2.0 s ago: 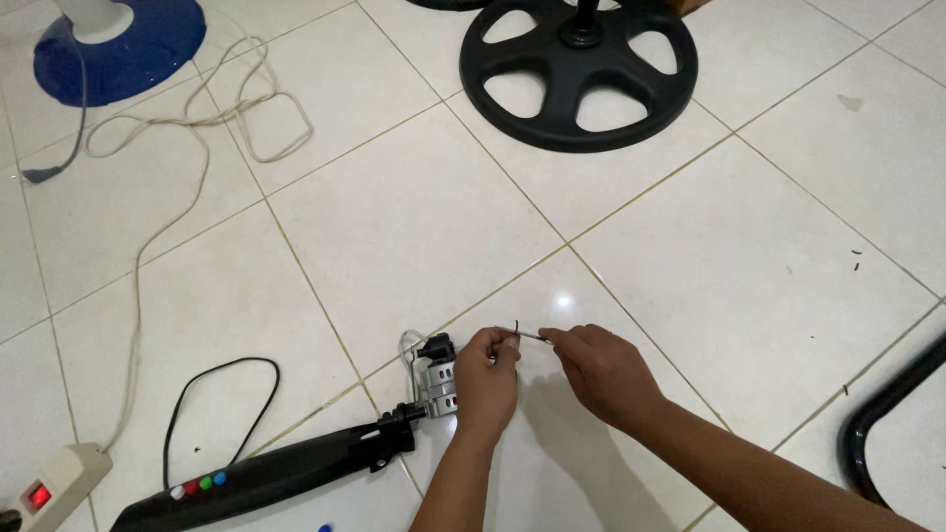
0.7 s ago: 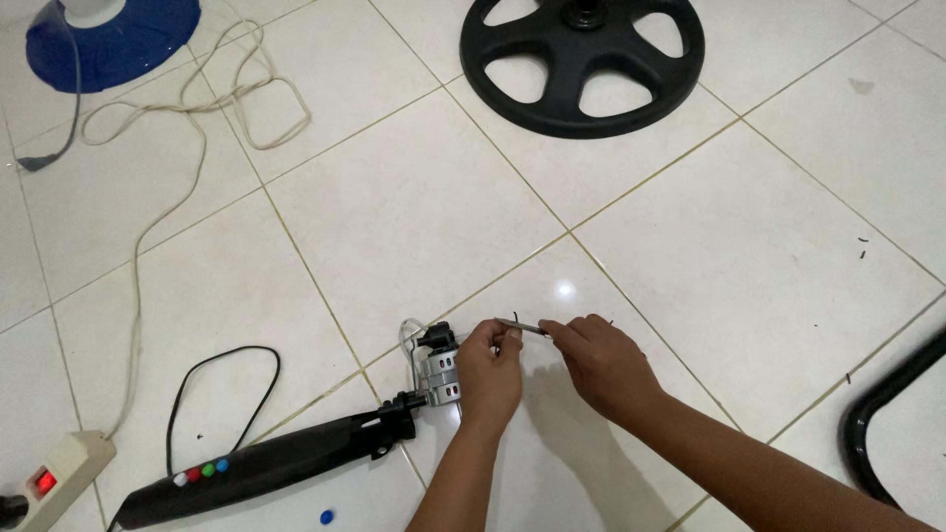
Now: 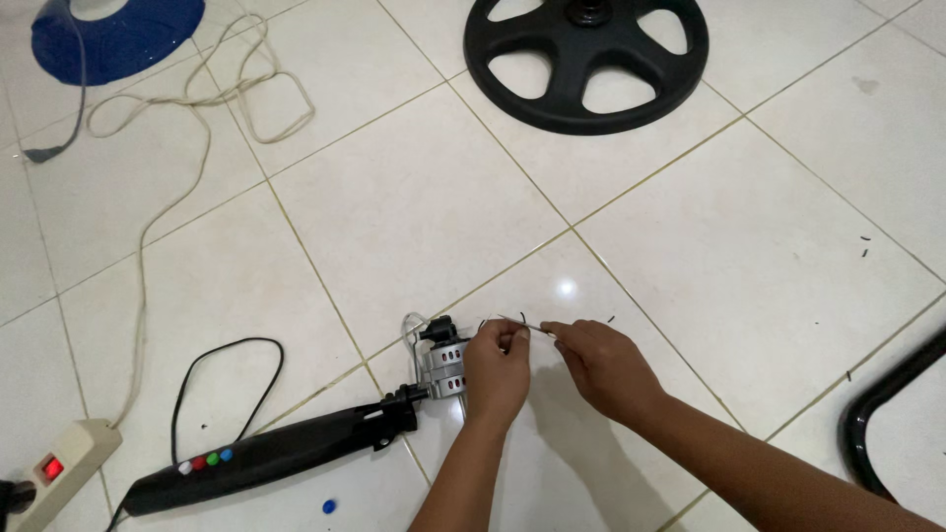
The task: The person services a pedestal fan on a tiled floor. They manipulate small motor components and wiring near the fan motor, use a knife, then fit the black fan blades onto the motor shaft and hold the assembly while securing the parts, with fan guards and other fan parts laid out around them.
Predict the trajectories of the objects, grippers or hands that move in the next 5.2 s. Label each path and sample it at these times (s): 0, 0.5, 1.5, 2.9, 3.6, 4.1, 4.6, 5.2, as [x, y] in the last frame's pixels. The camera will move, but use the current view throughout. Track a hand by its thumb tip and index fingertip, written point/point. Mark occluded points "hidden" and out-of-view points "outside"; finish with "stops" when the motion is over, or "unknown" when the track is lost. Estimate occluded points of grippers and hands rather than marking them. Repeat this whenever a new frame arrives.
small knife with black and white handle: [544, 331] [544, 329] [544, 333] [548, 324] [594, 351] hidden hidden hidden
thin black motor wire: [523, 322] [526, 323] [531, 329] [523, 316] [526, 313] [542, 335] [542, 331] [550, 316]
left hand: [524, 329]/[523, 333] [521, 326]/[523, 336] [529, 335]/[528, 343] [518, 323]/[522, 327] [522, 319]/[527, 323] [542, 335]/[540, 338] [538, 344]/[541, 354] [542, 326]/[548, 334]
right hand: [557, 347]/[544, 328] [564, 344]/[552, 326] [554, 345]/[547, 340] [559, 336]/[548, 321] [599, 355]/[593, 328] [558, 335]/[559, 335] [550, 335]/[561, 336] [560, 318]/[567, 317]

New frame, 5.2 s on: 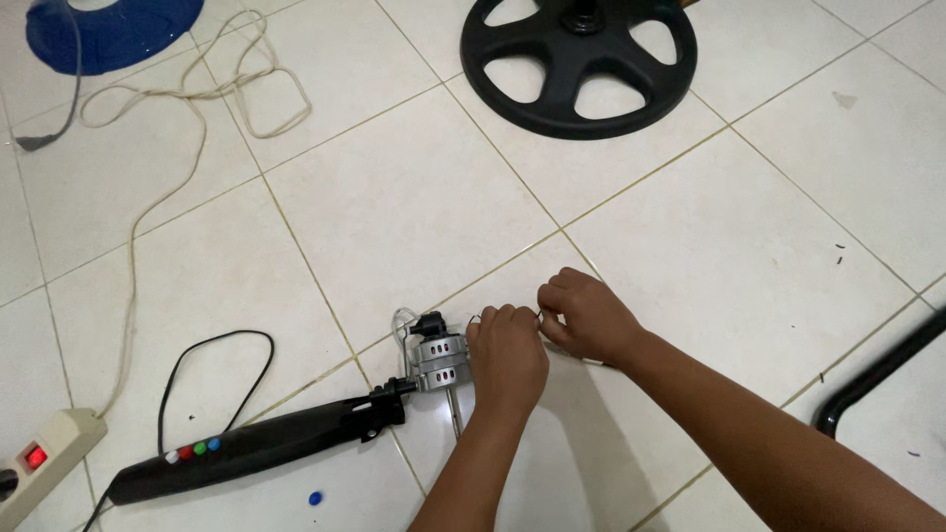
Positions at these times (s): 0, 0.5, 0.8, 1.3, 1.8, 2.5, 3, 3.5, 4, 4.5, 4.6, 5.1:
small knife with black and white handle: hidden [587, 355] [581, 358] [614, 377] [596, 354] [574, 327] [554, 328] [543, 333] [540, 330] [533, 321] [533, 324] [523, 306]
thin black motor wire: [538, 315] [528, 317] [528, 316] [535, 329] [543, 332] [513, 312] [514, 307] [513, 310] [514, 313] [520, 315] [514, 314] [525, 310]
left hand: [530, 325]/[535, 333] [521, 326]/[527, 334] [525, 325]/[529, 335] [534, 334]/[534, 339] [534, 338]/[536, 342] [508, 320]/[510, 330] [509, 313]/[513, 318] [509, 315]/[510, 324] [514, 316]/[515, 325] [517, 319]/[519, 328] [507, 315]/[510, 323] [521, 321]/[534, 333]
right hand: [548, 317]/[555, 315] [579, 371]/[589, 342] [587, 374]/[587, 358] [553, 333]/[544, 325] [554, 339]/[560, 324] [571, 334]/[571, 322] [559, 339]/[539, 298] [549, 346]/[527, 306] [549, 342]/[526, 307] [542, 335]/[525, 300] [546, 340]/[524, 303] [555, 330]/[528, 295]

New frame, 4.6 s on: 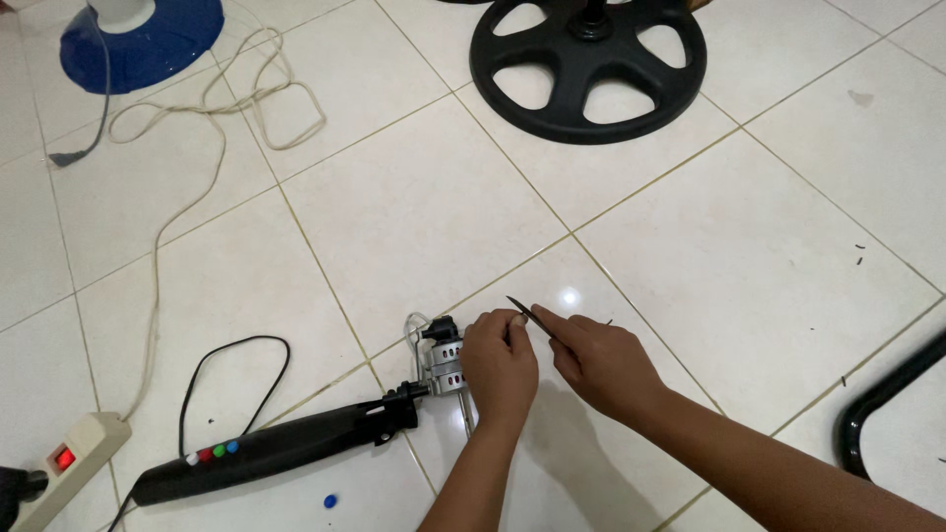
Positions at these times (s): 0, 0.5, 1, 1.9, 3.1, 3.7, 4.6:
small knife with black and white handle: [544, 328] [535, 310] [597, 366] [630, 384] stops
thin black motor wire: [525, 318] [536, 314] [538, 319] [550, 334] [548, 327] [555, 331] [523, 320]
left hand: [518, 318]/[521, 326] [532, 325]/[546, 337] [532, 326]/[542, 333] [546, 341]/[545, 354] [537, 333]/[545, 340] [547, 335]/[549, 347] [516, 328]/[521, 336]
right hand: [557, 344]/[535, 307] [566, 334]/[539, 299] [597, 357]/[594, 341] [558, 337]/[568, 337] [562, 325]/[560, 333] [570, 335]/[570, 333] [632, 296]/[638, 297]

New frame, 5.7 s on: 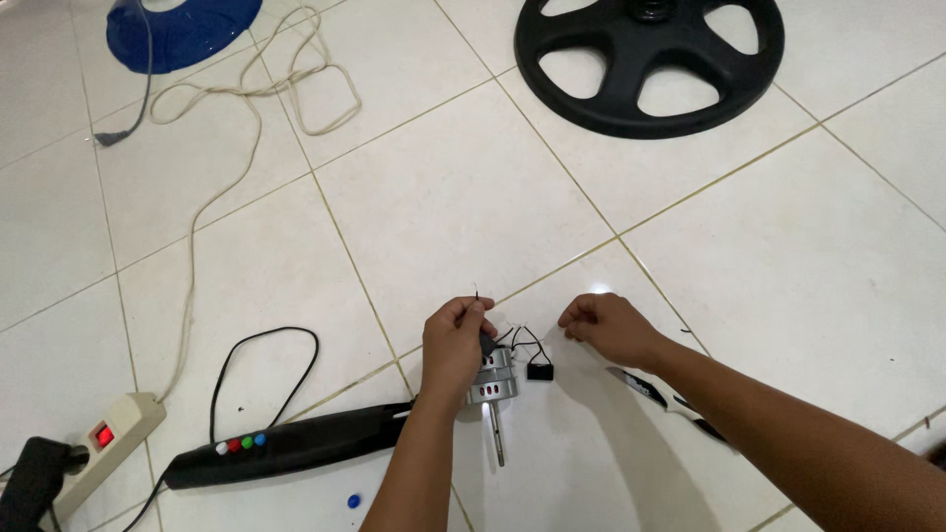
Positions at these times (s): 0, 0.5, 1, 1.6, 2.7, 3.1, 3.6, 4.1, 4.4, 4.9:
thin black motor wire: [476, 299] [513, 310] [508, 313] [503, 315] [518, 322] [529, 330] [530, 330] [530, 330] [530, 327] [538, 344]
left hand: [477, 303]/[493, 306] [512, 316]/[524, 322] [509, 319]/[517, 322] [503, 321]/[515, 324] [518, 327]/[522, 328] [528, 349]/[522, 345] [529, 351]/[524, 346] [533, 347]/[529, 340] [533, 347]/[527, 337] [537, 353]/[529, 346]
right hand: [572, 327]/[563, 327] [555, 347]/[543, 331] [544, 348]/[541, 332] [544, 343]/[540, 336] [542, 343]/[546, 343] [547, 339]/[551, 348] [566, 348]/[564, 341] [544, 350]/[538, 348] stops

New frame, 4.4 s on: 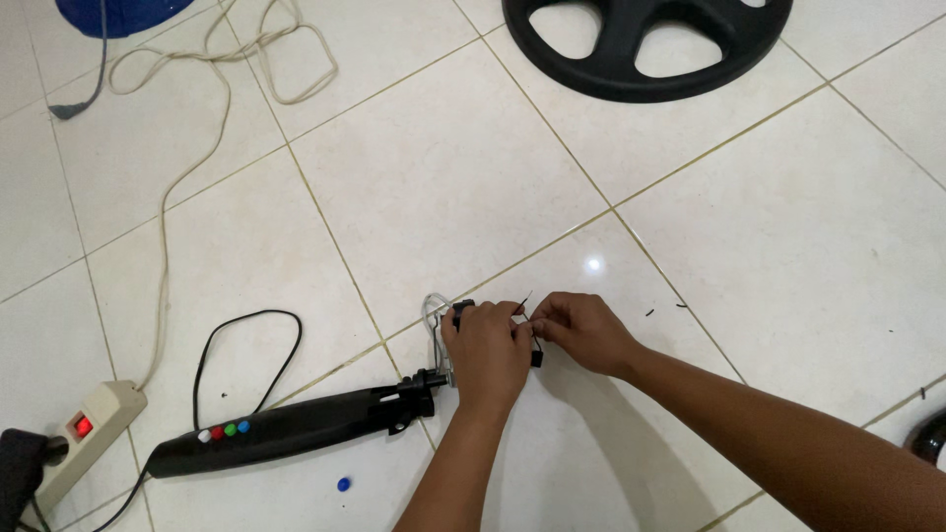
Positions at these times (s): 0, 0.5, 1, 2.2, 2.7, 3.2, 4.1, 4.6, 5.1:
thin black motor wire: [522, 304] [531, 321] [528, 311] [531, 320] stops

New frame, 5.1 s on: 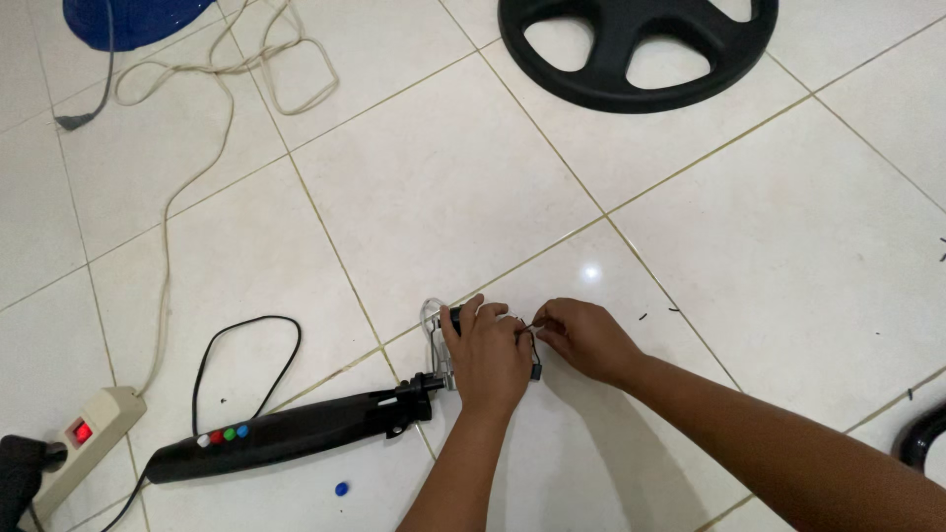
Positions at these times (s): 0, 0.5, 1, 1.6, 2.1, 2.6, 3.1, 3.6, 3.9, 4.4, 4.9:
thin black motor wire: [526, 328] [530, 317] [512, 303] [515, 304] [513, 304] [514, 304] [521, 309] stops
left hand: [526, 334]/[522, 334] [525, 329]/[520, 324] [509, 312]/[509, 316] [510, 310]/[509, 314] [509, 310]/[508, 316] [512, 312]/[509, 317] [516, 315]/[512, 322] [517, 317]/[512, 324] [518, 316]/[513, 325] [523, 321]/[516, 322] [513, 308]/[511, 317]
right hand: [542, 332]/[541, 323] [539, 327]/[545, 343] [544, 298]/[533, 283] [536, 303]/[522, 292] [544, 310]/[531, 286] [534, 307]/[531, 292] [533, 305]/[537, 305] [538, 279]/[550, 301] [542, 311]/[536, 301] [522, 305]/[527, 310] [524, 312]/[530, 313]

